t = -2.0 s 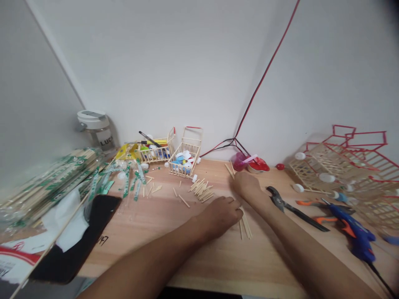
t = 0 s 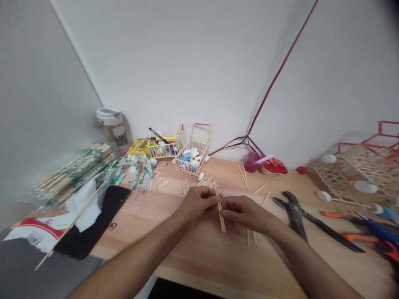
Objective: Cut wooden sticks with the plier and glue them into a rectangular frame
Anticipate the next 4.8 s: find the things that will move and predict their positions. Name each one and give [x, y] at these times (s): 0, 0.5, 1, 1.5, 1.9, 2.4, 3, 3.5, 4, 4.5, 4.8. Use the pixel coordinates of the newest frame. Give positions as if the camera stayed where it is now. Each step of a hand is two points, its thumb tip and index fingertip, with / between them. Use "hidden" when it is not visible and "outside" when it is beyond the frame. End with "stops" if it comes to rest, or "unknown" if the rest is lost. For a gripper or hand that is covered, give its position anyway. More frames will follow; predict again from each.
long wooden stick: [219, 208] [218, 205] [218, 206] [215, 207] [212, 205] [214, 206] [214, 206] [215, 207] [204, 213] [196, 217] [190, 219]
long wooden stick: [221, 208] [221, 207] [221, 207] [223, 205] [223, 206] [223, 206] [222, 207] [221, 207] [217, 211] [208, 206] [207, 208]
left hand: [226, 197]/[221, 204] [224, 196]/[223, 199] [224, 196]/[223, 197] [221, 195]/[220, 194] [218, 196]/[218, 190] [220, 193]/[219, 192] [221, 196]/[220, 192] [220, 196]/[216, 195] [208, 196]/[206, 195] [195, 203]/[192, 206] [189, 207]/[188, 208]
right hand: [221, 213]/[226, 219] [219, 211]/[223, 217] [218, 210]/[223, 217] [220, 210]/[224, 217] [222, 211]/[228, 219] [220, 209]/[223, 218] [221, 210]/[224, 218] [219, 209]/[218, 215] [221, 214]/[223, 222] [220, 212]/[221, 216] [218, 213]/[220, 215]

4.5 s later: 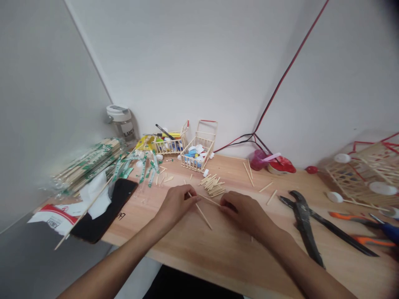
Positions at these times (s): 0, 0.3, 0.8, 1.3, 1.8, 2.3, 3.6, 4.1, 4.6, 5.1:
long wooden stick: [200, 211] [193, 213] [192, 219] stops
long wooden stick: [212, 202] [211, 203] [210, 203] [216, 204] [223, 200] [232, 182] [234, 206] [221, 198] [223, 194] [220, 190]
small bunch of long wooden sticks: [256, 230] [256, 230] [256, 230] [256, 230] [256, 230] [256, 230] [256, 230] [254, 211] [255, 199] [215, 166]
left hand: [199, 197]/[196, 200] [193, 201]/[193, 203] [193, 199]/[197, 200] [184, 187]/[187, 187] [178, 187]/[181, 190] [206, 190]/[208, 190] [216, 202]/[215, 202] [202, 192]/[205, 194] [205, 196]/[208, 198] [201, 193]/[205, 196]
right hand: [224, 207]/[225, 211] [222, 209]/[224, 211] [221, 207]/[224, 210] [227, 206]/[231, 211] [235, 200]/[238, 206] [243, 189]/[249, 196] [246, 201]/[249, 210] [258, 215]/[264, 223] [253, 195]/[259, 202] [212, 164]/[215, 165]

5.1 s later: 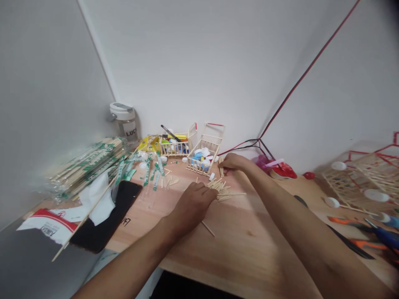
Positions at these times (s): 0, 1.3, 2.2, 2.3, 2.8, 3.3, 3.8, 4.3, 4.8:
long wooden stick: [204, 224] [204, 224] [225, 232] [230, 236] [228, 231] stops
long wooden stick: [231, 194] [236, 186] [236, 192] [235, 198] [227, 211] [234, 226] [230, 223] [229, 221] [226, 212]
short wooden stick: hidden hidden hidden hidden hidden hidden hidden [230, 195] [239, 197]
right hand: [217, 167]/[220, 169] [246, 194]/[250, 203] [244, 200]/[248, 208] [244, 202]/[246, 210] [235, 207]/[233, 211] [240, 197]/[235, 197] [232, 196]/[228, 196] [234, 195]/[233, 198] [239, 204]/[238, 202]

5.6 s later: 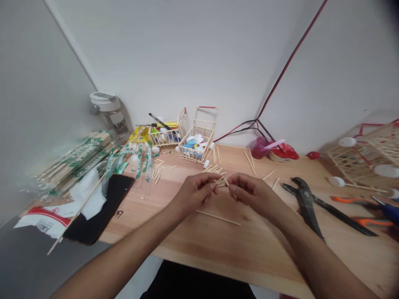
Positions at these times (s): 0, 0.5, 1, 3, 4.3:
long wooden stick: [213, 184] [225, 179] [222, 178] [216, 183] [205, 180]
short wooden stick: [229, 189] [244, 187] [240, 186] [235, 201] [235, 201]
left hand: [218, 186]/[223, 178] [230, 181]/[237, 174] [227, 183]/[233, 174] [219, 186]/[222, 179] [226, 186]/[220, 188]
right hand: [227, 187]/[227, 189] [238, 179]/[235, 185] [235, 180]/[232, 187] [317, 212]/[320, 212] [230, 193]/[231, 190]

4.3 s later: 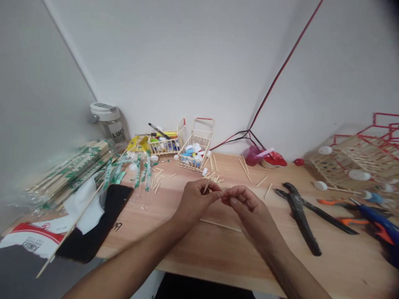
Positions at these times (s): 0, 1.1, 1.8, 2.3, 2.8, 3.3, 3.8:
long wooden stick: [206, 188] [205, 186] [199, 180] [205, 187] [211, 193] [206, 199] [207, 201]
left hand: [226, 193]/[220, 195] [222, 190]/[219, 191] [210, 177]/[211, 190] unknown
right hand: [230, 199]/[231, 196] [232, 200]/[230, 196] [238, 196]/[237, 194] [241, 195]/[235, 194] [226, 208]/[226, 204] [247, 196]/[241, 191] [294, 214]/[301, 209]

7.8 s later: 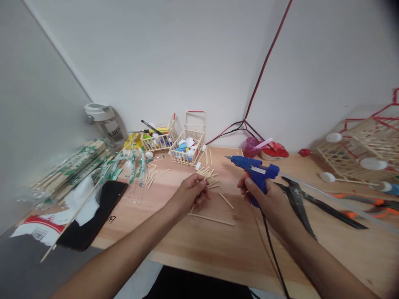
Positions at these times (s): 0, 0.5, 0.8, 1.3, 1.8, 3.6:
blue hot glue gun: [255, 172] [253, 177] [249, 179] [247, 181] hidden [244, 180]
right hand: [245, 178]/[241, 186] [242, 185]/[239, 194] [239, 189]/[237, 198] [236, 191]/[236, 201] unknown

